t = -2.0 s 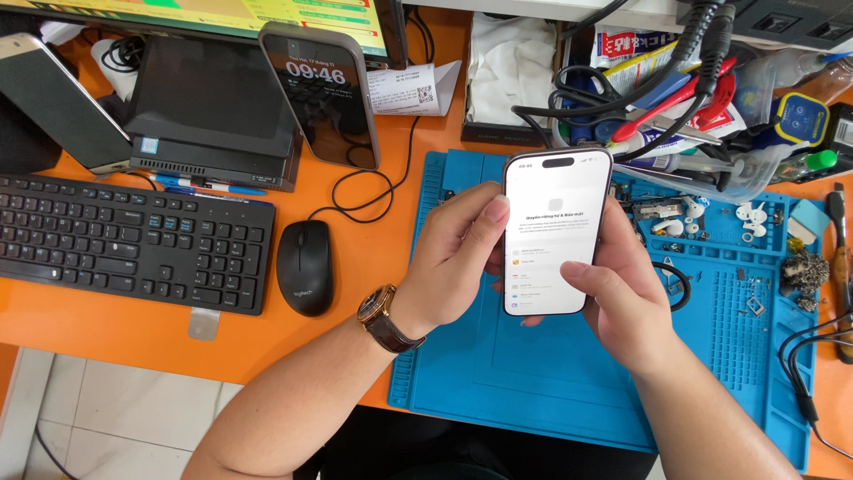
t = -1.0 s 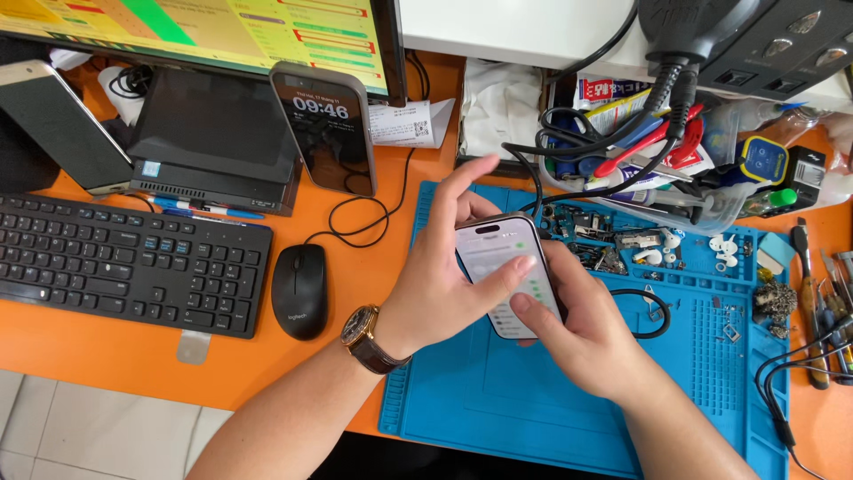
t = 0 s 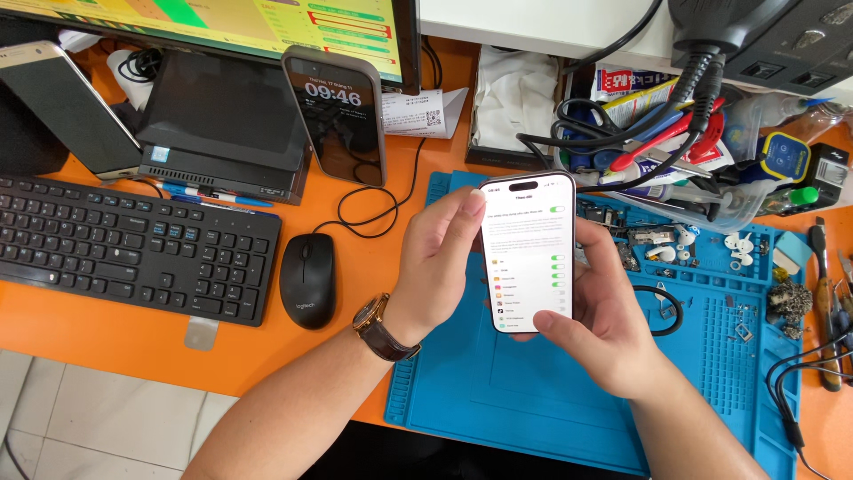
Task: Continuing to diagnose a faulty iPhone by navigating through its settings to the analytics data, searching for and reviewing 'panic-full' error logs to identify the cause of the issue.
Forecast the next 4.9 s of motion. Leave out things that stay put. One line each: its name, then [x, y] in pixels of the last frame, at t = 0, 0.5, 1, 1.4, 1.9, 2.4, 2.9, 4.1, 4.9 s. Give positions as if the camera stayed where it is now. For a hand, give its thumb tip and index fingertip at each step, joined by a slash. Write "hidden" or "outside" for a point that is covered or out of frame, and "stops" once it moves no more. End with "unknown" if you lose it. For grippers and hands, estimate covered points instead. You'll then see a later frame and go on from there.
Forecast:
silver-edged iPhone: [529, 253] [545, 247] [550, 246] [550, 248] [556, 246] [561, 248] [562, 250] [539, 259] [539, 262]
left hand: [479, 211]/[509, 226] [491, 215]/[522, 230] [505, 225]/[528, 231] [505, 225]/[529, 231] [499, 239]/[532, 187] [513, 245]/[541, 188] [516, 247]/[542, 191] [516, 238]/[540, 211] [495, 234]/[538, 220]
right hand: [535, 322]/[550, 235] [572, 309]/[568, 235] [585, 265]/[565, 231] [566, 278]/[560, 220] [577, 282]/[568, 221] [567, 295]/[572, 216] [556, 310]/[574, 213] [540, 298]/[541, 229] [543, 313]/[546, 228]

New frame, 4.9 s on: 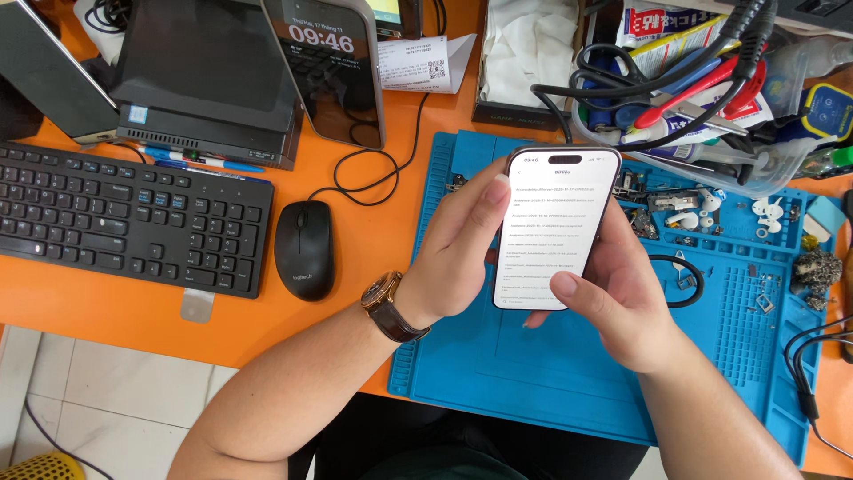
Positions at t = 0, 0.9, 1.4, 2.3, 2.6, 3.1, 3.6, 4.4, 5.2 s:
silver-edged iPhone: [552, 229] [540, 227] [536, 225] [571, 205] [485, 190] [519, 279] [529, 228] [548, 204] [516, 213]
left hand: [504, 198]/[552, 182] [515, 190]/[545, 181] [514, 183]/[546, 172] [556, 223]/[546, 127] [492, 177]/[562, 142] [527, 255]/[622, 306] [499, 241]/[477, 190] [492, 207]/[497, 123] [455, 171]/[556, 189]
right hand: [554, 285]/[559, 191] [541, 298]/[551, 189] [524, 301]/[545, 191] [619, 267]/[632, 149] [725, 228]/[645, 164] [634, 239]/[587, 220] [582, 301]/[558, 270] [575, 323]/[558, 212] [530, 286]/[575, 193]

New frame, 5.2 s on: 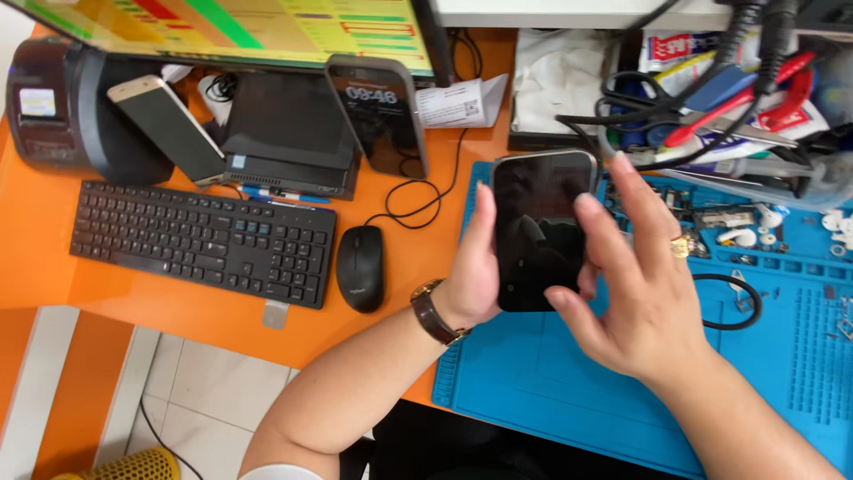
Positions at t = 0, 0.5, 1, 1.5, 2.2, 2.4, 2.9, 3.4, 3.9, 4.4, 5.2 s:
silver-edged iPhone: [542, 231] [571, 247] [600, 267] [628, 360] [630, 366] [629, 366] [635, 384] [648, 395] [577, 294] [496, 305] [552, 421]
left hand: [484, 194]/[580, 207] [522, 231]/[616, 255] [585, 328]/[620, 321] [618, 383]/[654, 406] [622, 378]/[656, 421] [621, 375]/[652, 418] [627, 397]/[611, 432] [628, 406]/[589, 431] [580, 310]/[633, 340] [457, 259]/[536, 264] [459, 372]/[557, 360]
right hand: [552, 297]/[586, 209] [600, 267]/[608, 224] [642, 263]/[630, 247] [578, 261]/[560, 240] [583, 272]/[554, 253] [583, 269]/[554, 253] [583, 272]/[536, 257] [583, 276]/[544, 254] [615, 237]/[589, 226] [627, 236]/[597, 225] [594, 447]/[582, 428]

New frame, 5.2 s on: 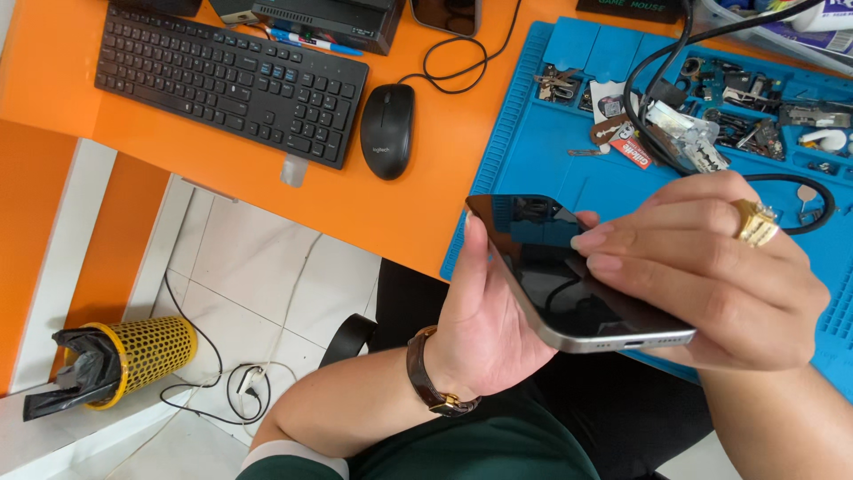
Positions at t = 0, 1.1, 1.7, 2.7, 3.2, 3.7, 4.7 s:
silver-edged iPhone: [570, 273] [563, 291] [558, 292] [550, 293] [552, 296] [552, 294] [651, 79]
left hand: [476, 226]/[586, 225] [484, 260]/[589, 269] [485, 260]/[583, 259] [477, 260]/[586, 254] [482, 267]/[575, 279] [483, 265]/[572, 269] [562, 51]/[735, 90]
right hand: [616, 286]/[607, 270] [623, 291]/[594, 274] [605, 293]/[586, 276] [591, 300]/[574, 288] [589, 293]/[575, 282] [594, 290]/[573, 280] outside

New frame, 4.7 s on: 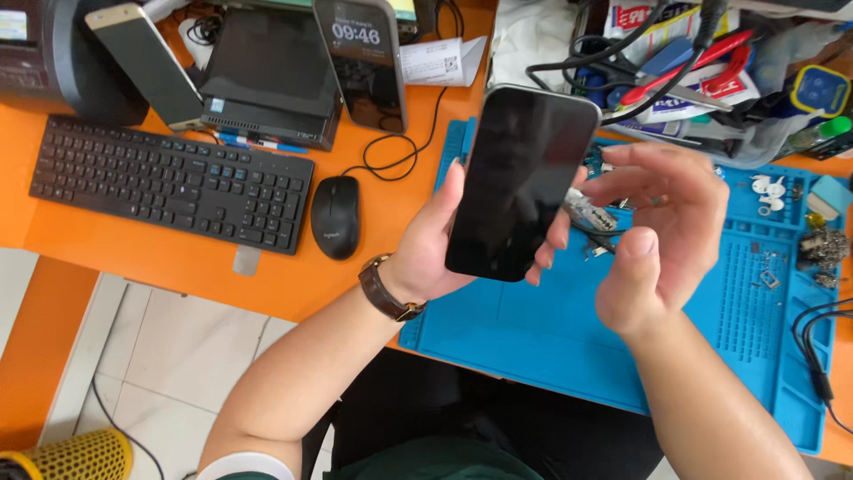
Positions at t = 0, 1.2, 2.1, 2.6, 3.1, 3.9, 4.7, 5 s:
silver-edged iPhone: [520, 183] [546, 200] [511, 196] [509, 204] [531, 218] [612, 278] [644, 279] [662, 280]
black multi-head charging cable: [821, 384] [821, 384] [821, 384] [797, 421] [757, 441] [742, 421] [727, 416] [724, 416]
left hand: [453, 171]/[579, 184] [542, 219]/[574, 204] [487, 186]/[569, 183] [485, 195]/[560, 197] [510, 203]/[586, 205] [608, 275]/[644, 242] [585, 273]/[698, 267] [626, 230]/[721, 267]
right hand: [645, 242]/[645, 170] [587, 192]/[587, 245] outside outside [695, 370]/[671, 364] [621, 382]/[610, 384] [599, 375]/[592, 383] [583, 364]/[580, 368]

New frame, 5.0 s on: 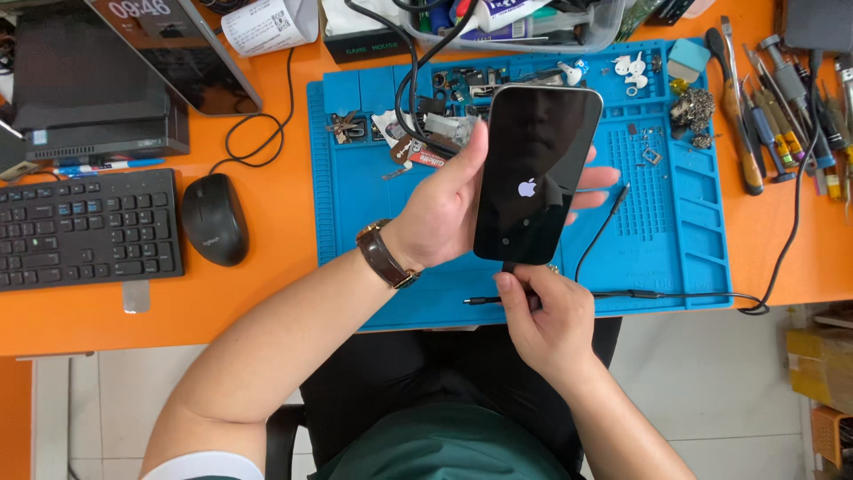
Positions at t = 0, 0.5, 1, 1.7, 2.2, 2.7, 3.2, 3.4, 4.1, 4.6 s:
silver-edged iPhone: [533, 176] [515, 180] [486, 155] [348, 90] [428, 119] [421, 109] [522, 94] [538, 124] [523, 121] [523, 119]
black multi-head charging cable: [641, 293] [628, 285] [620, 285] [646, 283] [782, 220] [758, 202] stops
left hand: [480, 133]/[588, 147] [468, 150]/[568, 167] [441, 160]/[533, 140] [274, 104]/[378, 28] [361, 97]/[490, 97] [361, 76]/[431, 58] [463, 129]/[476, 153] [487, 151]/[488, 175] [495, 141]/[473, 170] [496, 147]/[489, 163]
right hand: [503, 285]/[505, 290] [498, 273]/[509, 293] [513, 259]/[514, 255] [546, 267]/[563, 232] [841, 70]/outside [425, 46]/[434, 86] outside/[551, 31] [509, 16]/[477, 59] [478, 40]/[463, 60] [468, 34]/[456, 61]

